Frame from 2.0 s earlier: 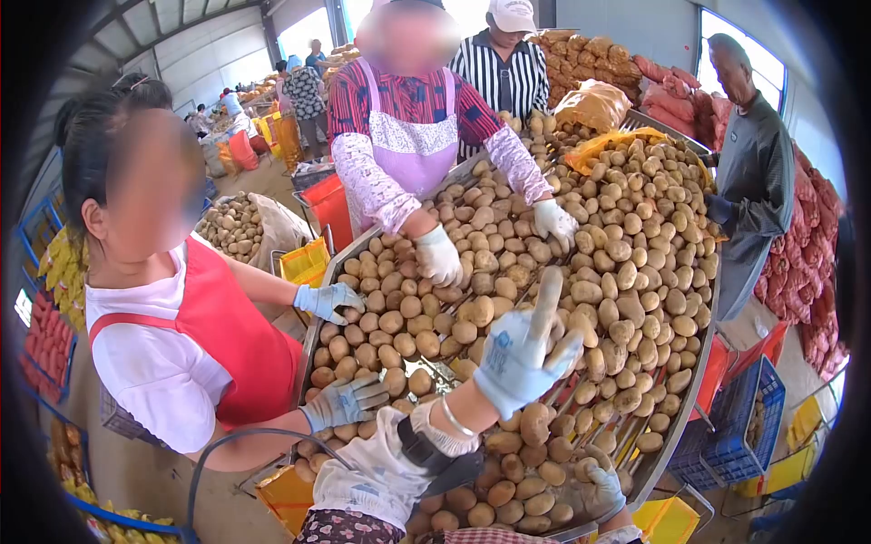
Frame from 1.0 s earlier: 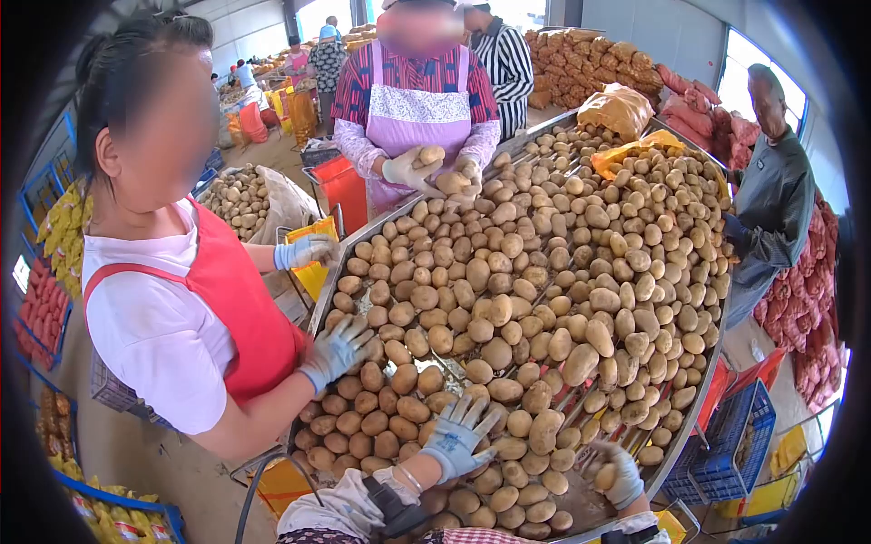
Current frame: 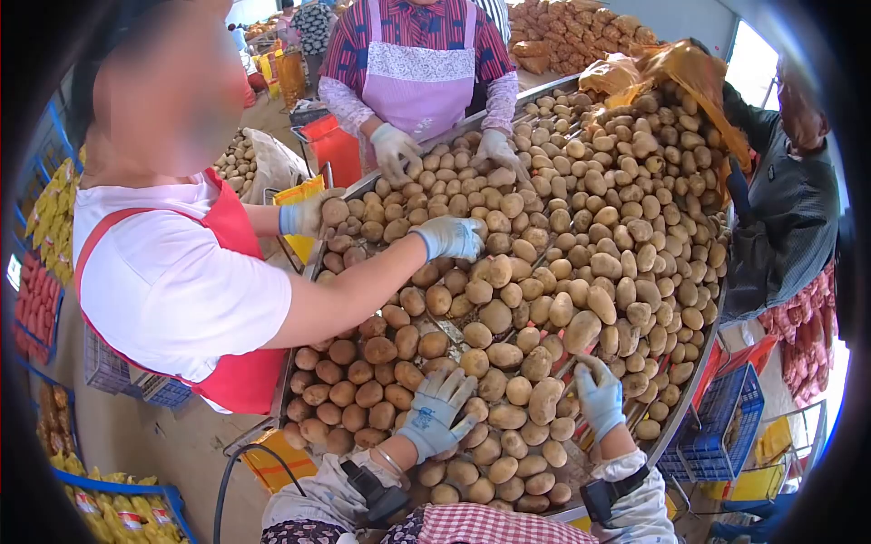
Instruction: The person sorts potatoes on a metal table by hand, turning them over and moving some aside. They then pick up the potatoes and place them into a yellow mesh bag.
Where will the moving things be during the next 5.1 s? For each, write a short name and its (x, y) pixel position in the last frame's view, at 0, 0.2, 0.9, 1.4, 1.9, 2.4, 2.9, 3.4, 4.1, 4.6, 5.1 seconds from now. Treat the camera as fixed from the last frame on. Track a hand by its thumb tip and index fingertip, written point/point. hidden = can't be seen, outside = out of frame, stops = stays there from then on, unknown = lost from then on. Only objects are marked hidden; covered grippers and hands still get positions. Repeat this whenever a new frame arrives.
round tan potato: hidden hidden hidden (605, 463) (636, 504) (703, 541) hidden (634, 517) (632, 517) hidden hidden
left hand: (475, 419)/(474, 377) (486, 379)/(481, 336) (470, 422)/(461, 378) (433, 484)/(432, 440) (453, 493)/(456, 454) (465, 487)/(466, 452) unknown
right hand: (577, 368)/(571, 359) (557, 413)/(563, 404) (546, 444)/(561, 416) (630, 458)/(608, 450) (656, 501)/(646, 484) (714, 536)/(735, 521) unknown

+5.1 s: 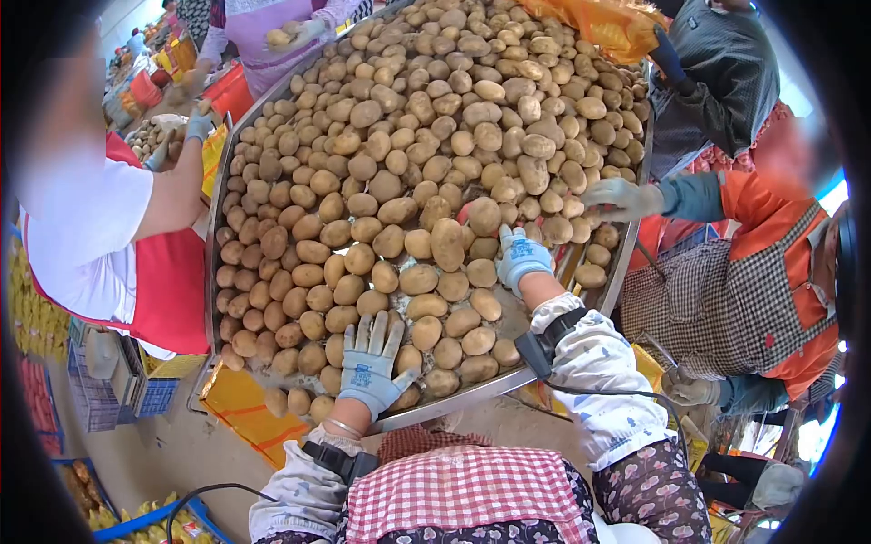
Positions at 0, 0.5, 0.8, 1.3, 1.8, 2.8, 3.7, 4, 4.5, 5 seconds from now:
handful of potatoes: hidden (557, 301) (531, 314) (522, 279) (540, 279) (527, 314) (514, 350) (520, 342) (515, 352) (513, 343)
left hand: (413, 370)/(397, 321) (401, 294)/(386, 249) (426, 231)/(429, 200) (488, 213)/(498, 186) (432, 202)/(432, 179) (452, 254)/(457, 236) (428, 327)/(424, 281) (362, 309)/(341, 270) (454, 336)/(449, 293) (497, 315)/(507, 295)
right hand: (499, 259)/(503, 230) (571, 276)/(543, 271) (536, 291)/(523, 287) (549, 251)/(513, 244) (569, 261)/(528, 261) (553, 281)/(518, 279) (547, 327)/(497, 330) (553, 319)/(507, 315) (543, 326)/(499, 328) (543, 315)/(492, 315)

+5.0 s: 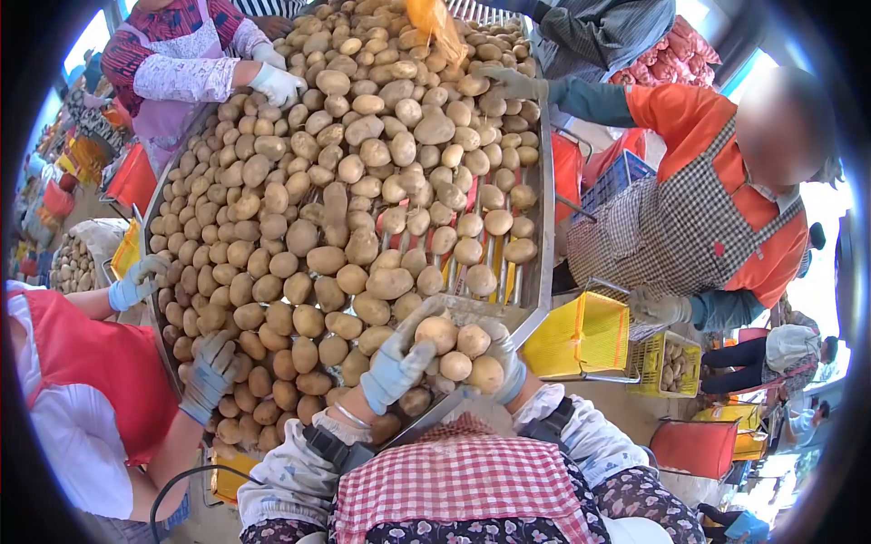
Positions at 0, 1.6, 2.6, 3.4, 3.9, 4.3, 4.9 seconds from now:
left hand: (434, 336)/(440, 309) (363, 430)/(323, 407) (297, 451)/(260, 430) (277, 427)/(240, 398) (291, 423)/(263, 396) (301, 402)/(271, 368) (348, 437)/(324, 398)
right hand: (480, 317)/(432, 333) (613, 199)/(604, 190) (410, 408)/(381, 368) (338, 444)/(299, 425) (332, 455)/(300, 444) (336, 435)/(313, 415) (397, 416)/(386, 395)

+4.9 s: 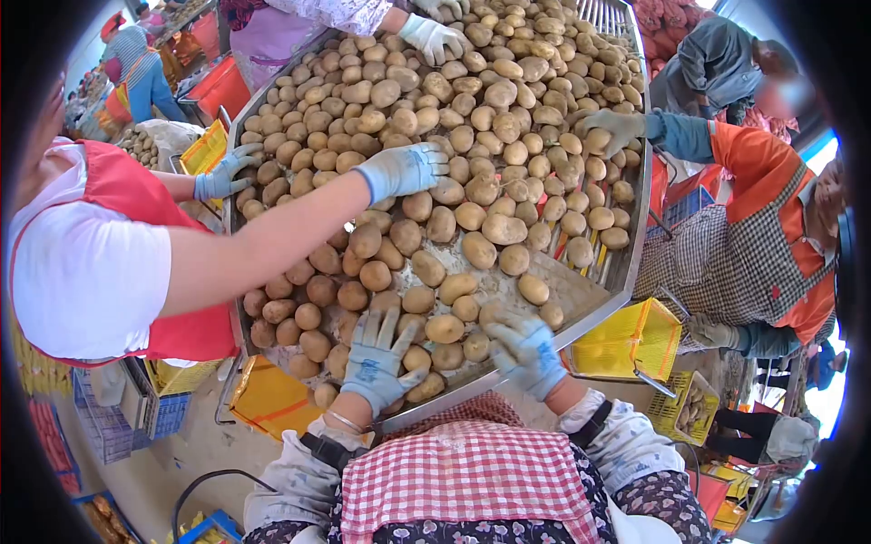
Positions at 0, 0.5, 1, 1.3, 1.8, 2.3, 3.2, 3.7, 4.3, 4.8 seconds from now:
left hand: (422, 370)/(412, 322) (376, 307)/(357, 268) (393, 381)/(384, 336) (413, 338)/(400, 287) (483, 264)/(475, 219) (480, 257)/(465, 223) (546, 214)/(558, 223) (497, 248)/(500, 238) (508, 161)/(500, 146) (481, 172)/(462, 149)
right hand: (493, 352)/(488, 327) (537, 295)/(548, 274) (507, 251)/(520, 219) (505, 303)/(508, 272) (526, 216)/(533, 190) (517, 202)/(512, 174) (631, 299)/(623, 304) (551, 230)/(547, 205) (588, 198)/(552, 201) (595, 198)/(574, 212)

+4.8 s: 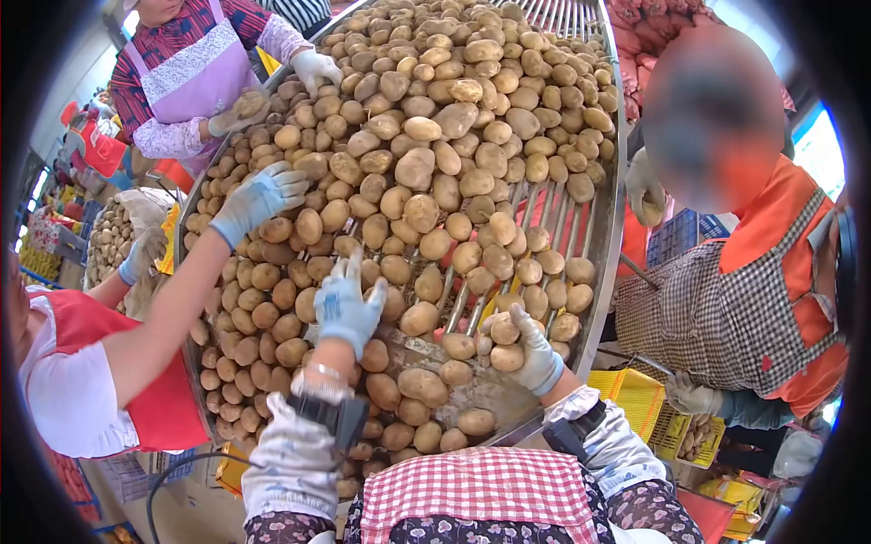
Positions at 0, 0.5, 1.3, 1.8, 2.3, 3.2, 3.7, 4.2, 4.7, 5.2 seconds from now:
handful of potatoes: (505, 343) (507, 351) (553, 343) (562, 362) (563, 352) (500, 401) (642, 394) (651, 230) hidden hidden
left hand: (382, 286)/(361, 260) (408, 303)/(406, 293) (391, 314)/(369, 275) (408, 273)/(393, 247) (395, 274)/(390, 262) (388, 337)/(393, 308) (362, 375)/(366, 350) (362, 369)/(365, 344) (402, 379)/(395, 341) (331, 459)/(310, 428)
right hand: (517, 308)/(490, 327) (507, 332)/(475, 329) (592, 314)/(541, 298) (593, 332)/(549, 326) (595, 325)/(551, 317) (525, 366)/(476, 370) (673, 380)/(635, 364) (675, 257)/(653, 252) (569, 385)/(559, 358) (493, 416)/(448, 419)

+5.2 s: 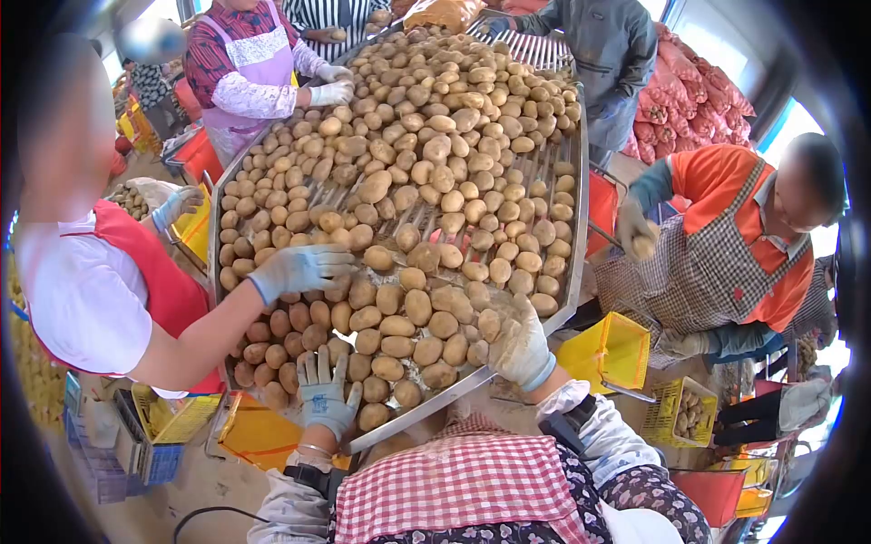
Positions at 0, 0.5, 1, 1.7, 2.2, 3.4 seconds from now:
left hand: (357, 388)/(342, 352) (359, 386)/(341, 351) (356, 389)/(340, 354) (436, 319)/(433, 285) (442, 277)/(444, 267) (402, 274)/(436, 268)
right hand: (515, 291)/(480, 299) (510, 291)/(500, 289) (489, 259)/(502, 227) (446, 268)/(455, 250) (491, 252)/(470, 260) (511, 240)/(509, 226)

